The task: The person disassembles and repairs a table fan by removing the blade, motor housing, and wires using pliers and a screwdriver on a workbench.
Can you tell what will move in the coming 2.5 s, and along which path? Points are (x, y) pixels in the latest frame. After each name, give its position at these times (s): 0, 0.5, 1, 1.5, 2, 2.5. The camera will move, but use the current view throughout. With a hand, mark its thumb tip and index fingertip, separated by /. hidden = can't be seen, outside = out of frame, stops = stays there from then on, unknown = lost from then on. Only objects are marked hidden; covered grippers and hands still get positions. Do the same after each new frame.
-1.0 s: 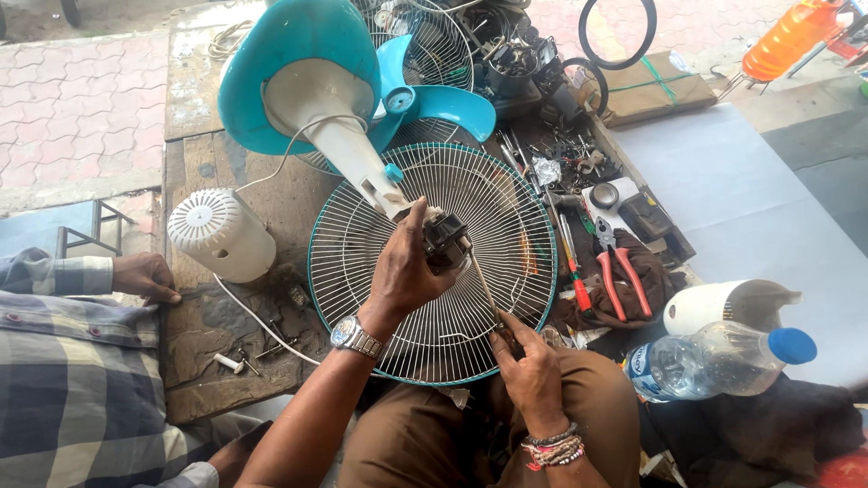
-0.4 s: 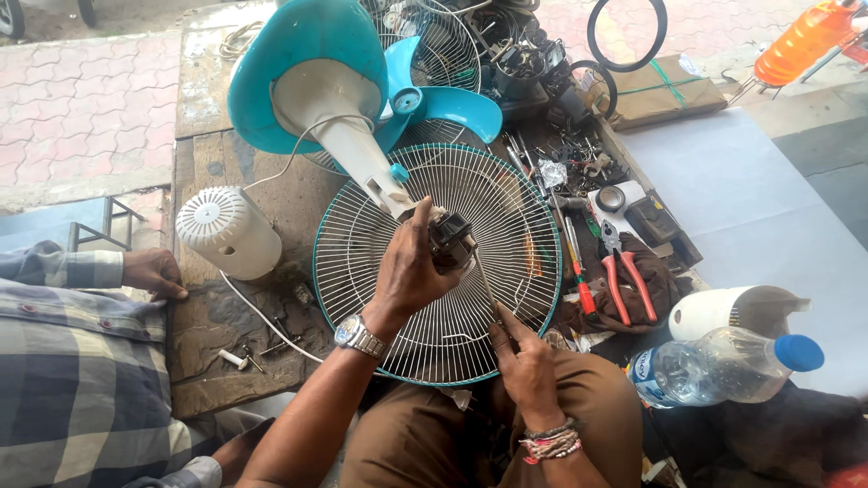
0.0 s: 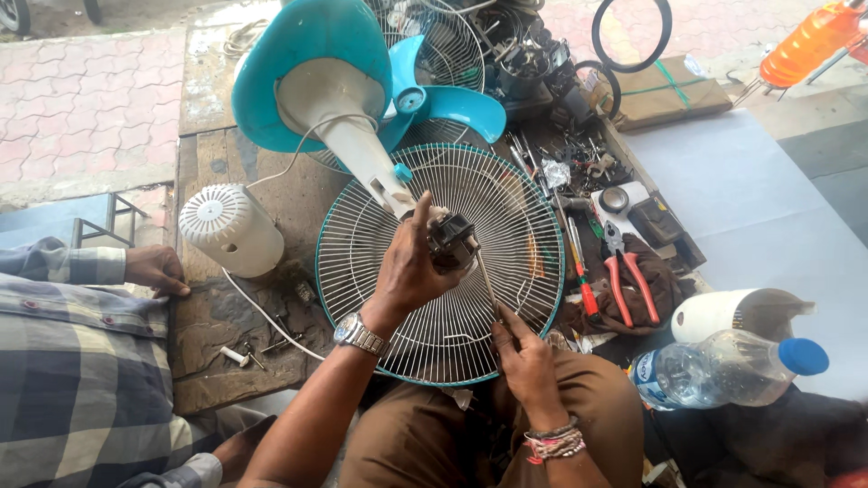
long metal screwdriver: (494, 305) (483, 327) (485, 320) (466, 331) (431, 314) (426, 302)
left hand: (464, 272)/(420, 195) (451, 282)/(400, 215) (449, 281)/(413, 219) (441, 279)/(423, 226) (426, 262)/(421, 226) (418, 266)/(421, 226)
right hand: (495, 326)/(496, 308) (486, 352)/(488, 335) (492, 347)/(494, 325) (475, 357)/(470, 339) (420, 330)/(427, 310) (419, 314)/(424, 295)

